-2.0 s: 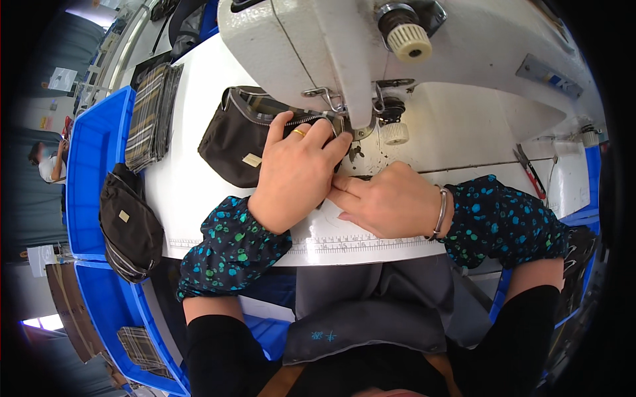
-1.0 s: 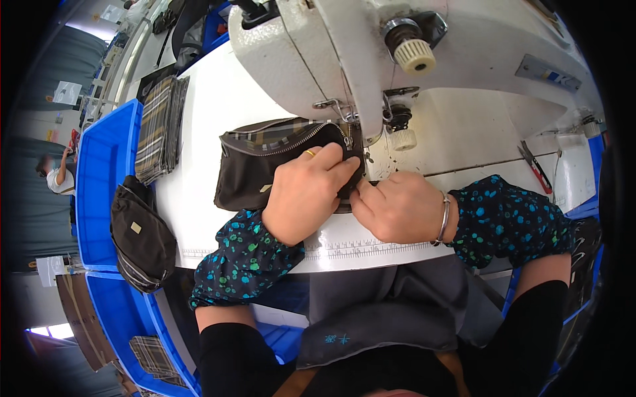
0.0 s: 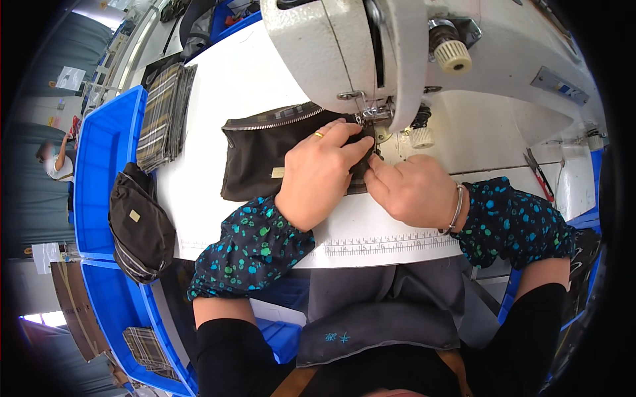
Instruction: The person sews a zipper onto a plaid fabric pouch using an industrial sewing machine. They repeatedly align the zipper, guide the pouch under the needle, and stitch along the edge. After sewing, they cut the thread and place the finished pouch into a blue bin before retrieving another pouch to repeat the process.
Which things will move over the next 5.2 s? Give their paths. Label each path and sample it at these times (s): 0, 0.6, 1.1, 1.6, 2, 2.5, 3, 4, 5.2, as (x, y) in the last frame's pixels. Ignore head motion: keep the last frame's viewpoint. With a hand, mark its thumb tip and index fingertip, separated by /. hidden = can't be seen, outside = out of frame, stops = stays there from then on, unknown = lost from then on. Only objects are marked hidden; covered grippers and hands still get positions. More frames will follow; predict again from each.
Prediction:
black zippered pouch with plaid lining: (276, 154) (278, 150) (278, 147) (278, 147) (281, 142) (276, 149) (285, 148) (277, 136) (261, 123)
left hand: (341, 163)/(368, 138) (341, 160)/(368, 135) (350, 161)/(360, 143) (355, 162)/(363, 142) (353, 160)/(367, 135) (354, 167)/(362, 150) (359, 170)/(373, 157) (348, 164)/(361, 144) (326, 142)/(343, 122)
right hand: (381, 189)/(378, 175) (380, 187)/(377, 171) (378, 187)/(379, 177) (379, 190)/(381, 179) (382, 184)/(379, 168) (384, 197)/(377, 177) (383, 202)/(380, 183) (382, 196)/(373, 172) (380, 195)/(372, 174)

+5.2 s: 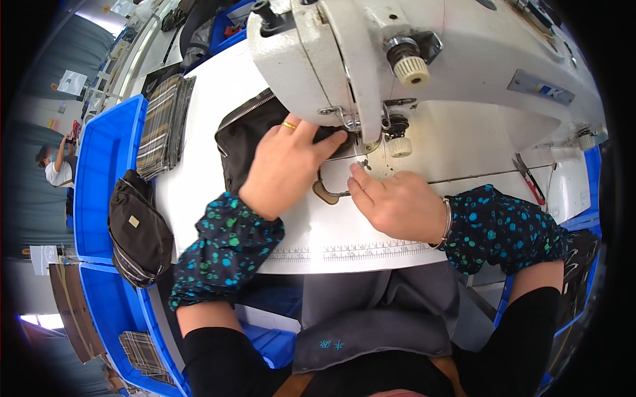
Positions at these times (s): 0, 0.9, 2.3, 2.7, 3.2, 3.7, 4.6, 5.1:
black zippered pouch with plaid lining: (256, 134) (298, 164) (308, 176) (304, 154) (292, 126) (305, 143) (308, 149) (289, 125)
left hand: (318, 152)/(335, 133) (338, 187)/(350, 154) (343, 221)/(362, 193) (341, 197)/(362, 170) (333, 168)/(351, 150) (339, 210)/(347, 185) (342, 212)/(357, 196) (341, 173)/(351, 160)
right hand: (370, 203)/(362, 183) (365, 223)/(366, 205) (380, 255)/(388, 242) (375, 228)/(379, 216) (375, 196)/(374, 182) (372, 211)/(375, 207) (378, 215)/(386, 217) (377, 179)/(376, 174)

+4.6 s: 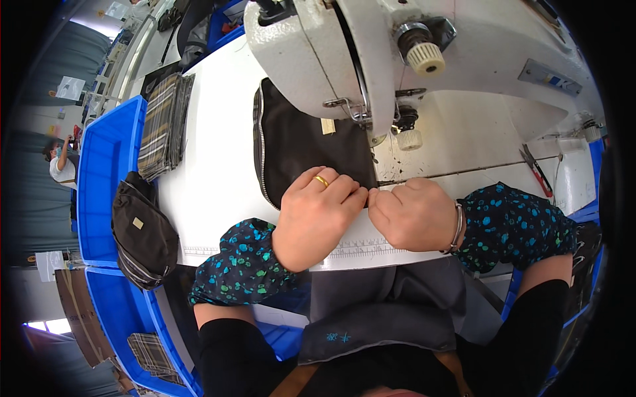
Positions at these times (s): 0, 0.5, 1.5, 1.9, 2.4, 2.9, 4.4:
black zippered pouch with plaid lining: (310, 144) (290, 119) (291, 123) (295, 130) (279, 119) (272, 119) hidden
left hand: (348, 208)/(363, 190) (345, 168)/(355, 153) (329, 162)/(348, 153) (341, 172)/(351, 162) (341, 153)/(349, 139) (329, 158)/(349, 140) (333, 208)/(329, 193)
right hand: (384, 209)/(393, 212) (383, 172)/(382, 167) (389, 193)/(393, 190) (385, 179)/(389, 176) (386, 172)/(390, 169) (386, 190)/(389, 188) (575, 243)/(590, 236)

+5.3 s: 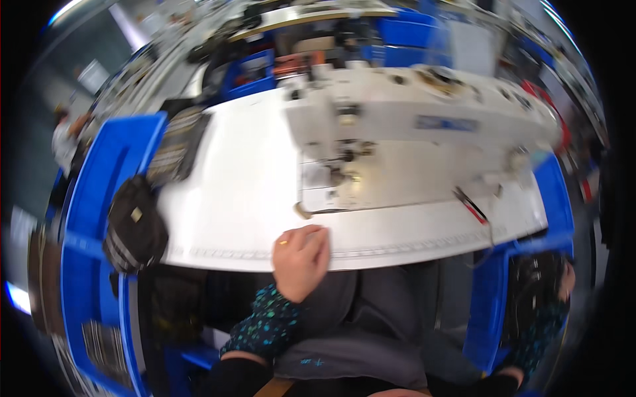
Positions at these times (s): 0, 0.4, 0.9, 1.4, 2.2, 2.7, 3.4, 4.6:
plaid fabric panel: (177, 144) (177, 144) (187, 140) (184, 139) (267, 210) (265, 216) (256, 222) (310, 189)
black zippered pouch with gold label: (135, 220) (135, 220) (135, 220) (135, 220) (135, 220) (135, 219) (234, 282) (281, 232)
left hand: (322, 241)/(326, 231) (266, 208)/(268, 197) (181, 161)/(177, 163) (181, 159)/(174, 161) (237, 237)/(237, 227) (127, 242)/(123, 240) (263, 353)/(261, 319) (315, 201)/(291, 185)
right hand: (565, 264)/(566, 262) (463, 236)/(464, 233) (393, 241)/(394, 237) (390, 239)/(391, 235) (313, 250)/(312, 228) (312, 261)/(313, 240) (274, 355)/(277, 337) (331, 241)/(326, 232)

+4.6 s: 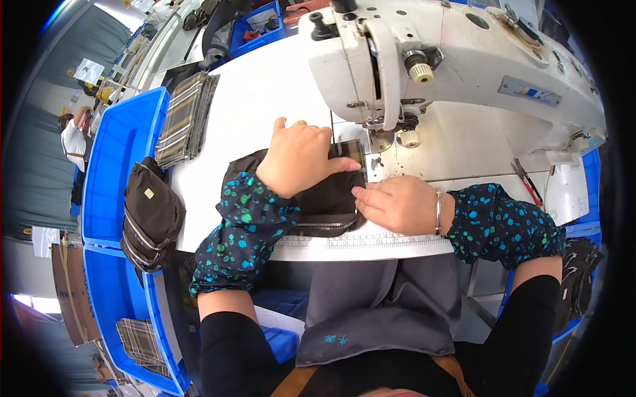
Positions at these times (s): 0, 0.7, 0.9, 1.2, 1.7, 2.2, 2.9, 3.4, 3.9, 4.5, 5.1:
plaid fabric panel: (345, 152) (336, 230) (331, 232) (330, 227) (328, 228) (328, 229) (340, 218) (266, 193) (273, 194) (275, 198) (276, 180)
black zippered pouch with gold label: (313, 200) (313, 201) (315, 199) (315, 194) (314, 193) (319, 193) (287, 156) (299, 151) (307, 154) (303, 156) (294, 139)
left hand: (351, 164)/(319, 146) (349, 156)/(345, 149) (348, 152)/(344, 143) (346, 149)/(341, 145) (351, 145)/(345, 141) (354, 145)/(346, 141) (362, 136)/(360, 124) (365, 197)/(360, 174) (352, 196)/(368, 176) (359, 194)/(373, 179) (361, 164)/(367, 150)
right hand: (373, 213)/(367, 203) (374, 214)/(366, 202) (377, 198)/(369, 185) (374, 199)/(366, 182) (375, 199)/(364, 179) (376, 198)/(367, 179) (383, 187)/(376, 170) (379, 178)/(376, 166) (388, 219)/(381, 197) (387, 221)/(383, 203) (386, 197)/(380, 179)

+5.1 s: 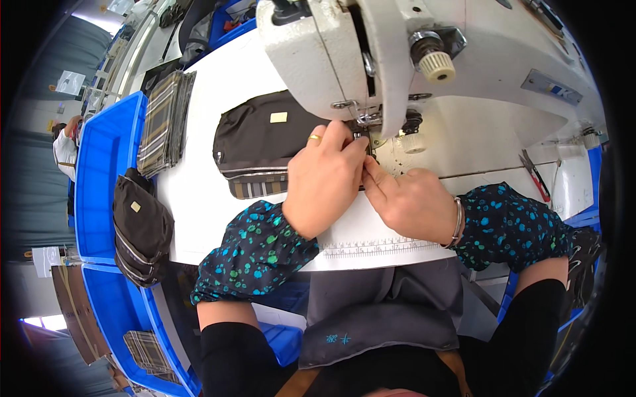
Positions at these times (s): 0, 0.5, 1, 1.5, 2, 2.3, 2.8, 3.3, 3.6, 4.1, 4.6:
plaid fabric panel: (260, 188) (255, 189) (256, 188) (261, 196) (280, 210) (292, 219) (311, 233) (311, 226) (315, 233) (337, 244) (367, 234)
black zippered pouch with gold label: (276, 139) (277, 143) (276, 142) (270, 146) (265, 164) (275, 168) (273, 158) (264, 157) (265, 158) (277, 159) (308, 229)
left hand: (355, 161)/(360, 145) (350, 178)/(360, 160) (344, 176)/(365, 159) (345, 156)/(361, 140) (351, 164)/(363, 142) (351, 162)/(360, 138) (348, 157)/(348, 138) (340, 161)/(342, 137) (336, 169)/(346, 151) (354, 172)/(361, 155) (347, 159)/(353, 143)
right hand: (384, 196)/(377, 177) (378, 200)/(368, 185) (378, 205)/(370, 184) (374, 181)/(369, 162) (377, 179)/(377, 168) (376, 172)/(378, 166) (372, 182)/(371, 172) (367, 197)/(355, 181) (361, 212)/(352, 179) (374, 208)/(378, 198) (382, 195)/(384, 183)

